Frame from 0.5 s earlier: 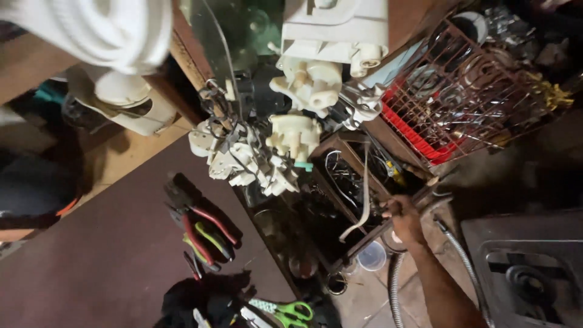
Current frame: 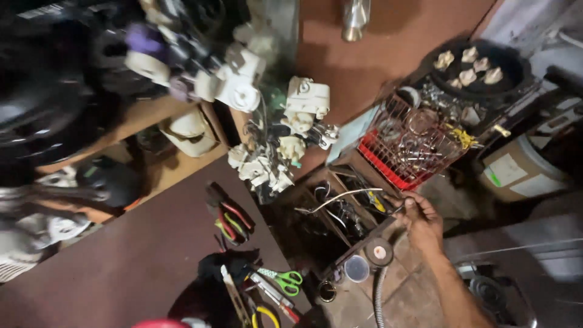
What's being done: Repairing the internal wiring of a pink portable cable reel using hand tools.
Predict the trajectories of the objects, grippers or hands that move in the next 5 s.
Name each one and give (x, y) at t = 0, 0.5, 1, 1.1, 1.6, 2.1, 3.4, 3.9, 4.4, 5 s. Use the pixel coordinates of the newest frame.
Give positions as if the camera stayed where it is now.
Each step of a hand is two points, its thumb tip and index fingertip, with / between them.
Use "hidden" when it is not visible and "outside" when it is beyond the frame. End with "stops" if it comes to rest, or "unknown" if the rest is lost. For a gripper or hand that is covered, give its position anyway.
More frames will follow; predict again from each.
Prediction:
green-handled scissors: (281, 279) (281, 279) (281, 279) (281, 279) (278, 284) (272, 301) outside outside outside outside
short black cable: (397, 210) (380, 313) outside outside outside outside outside outside outside outside
right hand: (410, 198)/(406, 191) (400, 316)/(400, 312) outside outside (293, 299)/(287, 284) (278, 325)/(284, 306) outside outside outside outside

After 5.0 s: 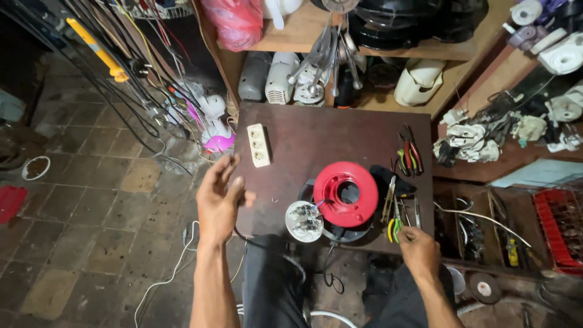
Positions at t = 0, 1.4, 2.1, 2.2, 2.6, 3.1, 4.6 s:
round white socket plate: (304, 221) (304, 221) (304, 221) (304, 221) (304, 221) (312, 230) (313, 233)
green-handled scissors: (396, 223) (352, 183) stops
short black cable: (239, 232) (259, 190) stops
left hand: (242, 179)/(230, 159) (345, 272)/(337, 251) (346, 278)/(342, 285) (343, 278)/(339, 289) (336, 264)/(336, 269) (316, 203)/(313, 193) (321, 202)/(318, 199)
right hand: (399, 234)/(399, 231) (344, 272)/(345, 271) (348, 286)/(347, 285) (347, 289)/(346, 288) (347, 265)/(344, 264) (342, 202)/(348, 197) (330, 199)/(335, 194)

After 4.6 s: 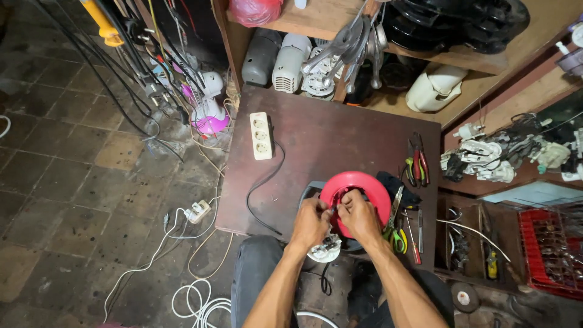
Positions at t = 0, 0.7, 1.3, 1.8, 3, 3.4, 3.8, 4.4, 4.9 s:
pink-red cable reel drum: (355, 200) (354, 207) (348, 202) (345, 200) (341, 202) (337, 201) (323, 199) (314, 203) (329, 209)
round white socket plate: (323, 247) (323, 247) (323, 247) (323, 247) (323, 247) (323, 247) (326, 259) (332, 264) (351, 279)
left hand: (330, 212)/(326, 207) (327, 215)/(325, 206) (329, 216)/(318, 211) (332, 217)/(321, 214) (327, 214)/(322, 214) (323, 210)/(319, 211) (307, 210)/(308, 209) (302, 219)/(302, 219) (315, 229)/(313, 225)
right hand: (338, 208)/(343, 202) (338, 218)/(334, 212) (335, 219)/(331, 220) (335, 217)/(333, 221) (331, 223)/(334, 227) (331, 220)/(334, 223) (362, 200)/(360, 199) (376, 187)/(374, 179) (359, 271)/(351, 260)

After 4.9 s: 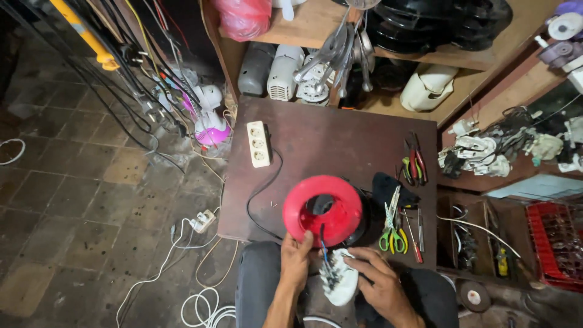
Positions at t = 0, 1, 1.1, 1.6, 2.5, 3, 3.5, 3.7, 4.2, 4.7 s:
pink-red cable reel drum: (322, 211) (350, 229) (350, 231) (365, 246) (374, 250) (354, 234) (352, 237) (358, 236) (349, 236) (347, 235)
round white socket plate: (340, 277) (378, 287) (369, 293) (362, 310) (360, 309) (349, 292) (357, 298) (375, 273) (369, 260) (361, 267)
left hand: (311, 232)/(309, 228) (338, 257)/(336, 241) (340, 259)/(336, 245) (343, 267)/(324, 267) (351, 270)/(347, 257) (336, 256)/(335, 252) (334, 258)/(334, 253) (339, 261)/(334, 268) (351, 272)/(345, 264) (342, 275)/(341, 261)
right hand: (354, 271)/(345, 260) (409, 280)/(386, 266) (413, 267)/(382, 269) (358, 277)/(346, 272) (364, 268)/(371, 281) (364, 262)/(367, 249) (379, 292)/(371, 275) (390, 273)/(386, 270) (378, 273)/(379, 261) (373, 283)/(378, 275)

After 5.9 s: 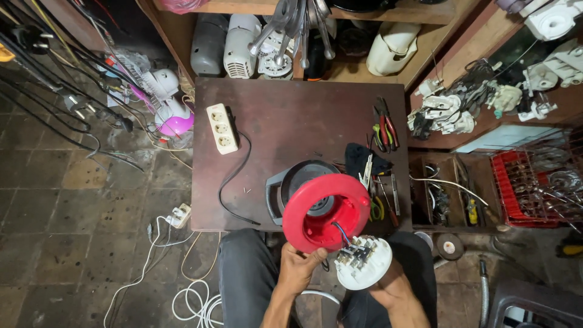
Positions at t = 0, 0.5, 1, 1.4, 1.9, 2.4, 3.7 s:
round white socket plate: (363, 262) (371, 248) (359, 227) (354, 223) (359, 228) (345, 222) (374, 239)
left hand: (326, 249)/(312, 262) (327, 249)/(312, 261) (324, 245)/(307, 257) (327, 246)/(315, 256) (329, 243)/(325, 245) (323, 241)/(319, 241) (321, 240)/(311, 250)
right hand: (369, 248)/(359, 242) (370, 252)/(361, 239) (365, 247)/(362, 238) (357, 250)/(349, 241) (357, 252)/(354, 249) (359, 244)/(358, 242) (373, 248)/(366, 240)

